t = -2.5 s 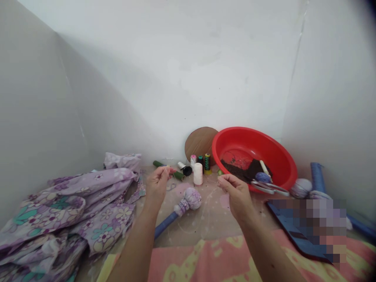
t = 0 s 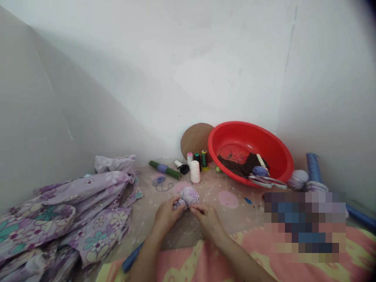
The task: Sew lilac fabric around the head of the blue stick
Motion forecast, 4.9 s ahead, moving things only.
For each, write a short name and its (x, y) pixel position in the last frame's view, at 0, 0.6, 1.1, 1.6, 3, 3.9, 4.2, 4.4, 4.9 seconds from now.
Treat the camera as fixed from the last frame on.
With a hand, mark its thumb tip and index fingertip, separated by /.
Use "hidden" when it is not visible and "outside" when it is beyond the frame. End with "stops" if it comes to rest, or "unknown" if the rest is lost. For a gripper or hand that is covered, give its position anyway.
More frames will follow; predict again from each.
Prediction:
right hand: (191, 209)/(187, 210) (192, 217)/(184, 212) (193, 219)/(184, 211) (194, 219)/(184, 211) (193, 218)/(185, 213) (192, 216)/(185, 212) (192, 215)/(186, 213) (193, 216)/(185, 213) (194, 217)/(185, 216)

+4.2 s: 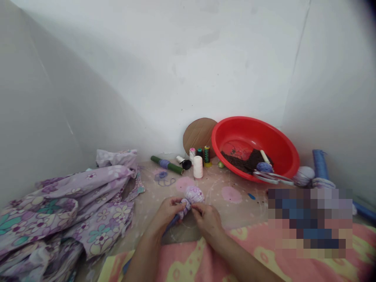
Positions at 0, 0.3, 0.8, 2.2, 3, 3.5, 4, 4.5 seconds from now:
needle with white thread: (191, 205) (191, 206) (192, 207) (193, 208) (193, 207) (195, 197) (187, 196) (188, 185)
left hand: (189, 204)/(189, 204) (187, 201)/(188, 205) (188, 202)/(189, 203) (188, 204)/(190, 209) (189, 204)/(190, 207) (189, 206)/(191, 208) (190, 209)/(190, 210) (194, 211)/(187, 206)
right hand: (195, 209)/(189, 207) (197, 211)/(188, 208) (198, 212)/(189, 211) (198, 212)/(198, 215) (196, 208)/(195, 211) (199, 200)/(195, 197) (188, 199)/(187, 199) (188, 180)/(188, 183)

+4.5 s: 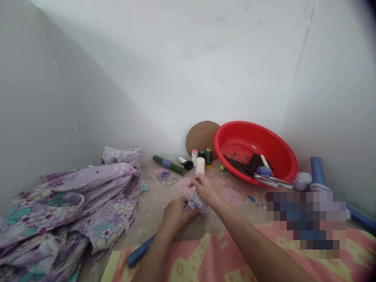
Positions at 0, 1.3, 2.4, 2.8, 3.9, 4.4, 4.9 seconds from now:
needle with white thread: (191, 184) (205, 190) (232, 174) (248, 169) (198, 192) (218, 179) (243, 168)
left hand: (197, 209)/(189, 205) (195, 212)/(191, 205) (194, 211)/(192, 207) (193, 206)/(194, 207) (193, 207)/(193, 207) (189, 201)/(188, 210) (187, 200)/(186, 210)
right hand: (192, 179)/(191, 183) (208, 192)/(201, 191) (239, 172)/(236, 173) (254, 170)/(248, 168) (199, 192)/(198, 195) (221, 178)/(218, 181) (248, 173)/(244, 169)

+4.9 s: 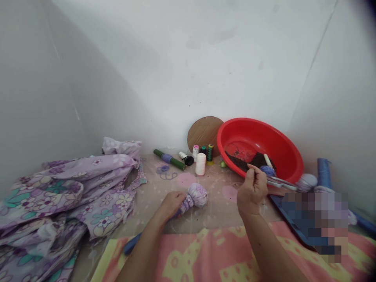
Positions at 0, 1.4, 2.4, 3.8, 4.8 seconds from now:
needle with white thread: (246, 166) (204, 182) (229, 173) (202, 186) (212, 174)
left hand: (185, 195)/(184, 205) (185, 194)/(184, 205) (185, 194)/(184, 205) (186, 195)/(184, 205) (191, 201)/(192, 203)
right hand: (250, 171)/(246, 167) (207, 182)/(205, 185) (235, 172)/(232, 176) (204, 186)/(205, 191) (214, 179)/(211, 175)

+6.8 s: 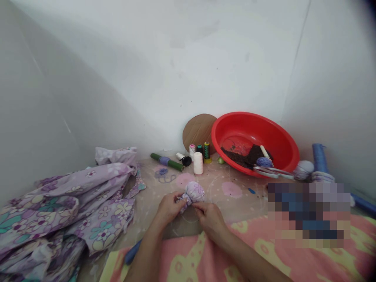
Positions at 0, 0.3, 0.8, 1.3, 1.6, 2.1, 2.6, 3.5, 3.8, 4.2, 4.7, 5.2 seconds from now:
needle with white thread: (192, 204) (192, 204) (192, 203) (192, 202) (192, 202) (192, 201) (192, 202) (192, 201) (192, 200) (191, 199) (204, 183) (201, 202)
right hand: (198, 210)/(189, 205) (197, 209)/(189, 206) (196, 208)/(189, 210) (194, 206)/(189, 209) (194, 204)/(190, 208) (196, 206)/(190, 208) (197, 208)/(190, 206) (195, 206)/(192, 205) (197, 207)/(193, 204) (196, 210)/(191, 202) (211, 194)/(206, 180) (205, 204)/(205, 211)

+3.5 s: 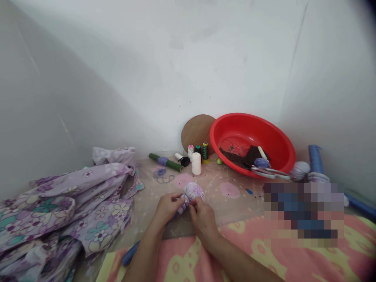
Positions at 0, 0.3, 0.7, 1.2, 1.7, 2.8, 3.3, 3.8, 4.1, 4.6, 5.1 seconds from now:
blue stick with lilac fabric head: (184, 201) (184, 201) (184, 203) (181, 197) (179, 197) (178, 197) (178, 197) (179, 198) (175, 195) (175, 195) (171, 190)
needle with white thread: (190, 201) (190, 200) (189, 199) (202, 184) (199, 202) (208, 204) (212, 199) (204, 193) (191, 202) (186, 209) (201, 195)
left hand: (184, 198)/(186, 196) (185, 198)/(186, 204) (188, 200)/(187, 202) (183, 196)/(182, 195) (181, 196)/(182, 195) (181, 189)/(178, 202) (183, 193)/(178, 202) (185, 198)/(182, 201) (182, 191)/(180, 198) (183, 197)/(180, 197) (178, 193)/(176, 193)
right hand: (193, 206)/(190, 206) (194, 207)/(191, 204) (194, 210)/(189, 203) (209, 194)/(204, 180) (203, 204)/(203, 211) (216, 210)/(214, 213) (221, 205)/(215, 203) (208, 197)/(203, 194) (193, 204)/(190, 203) (191, 214)/(189, 218) (209, 198)/(201, 195)

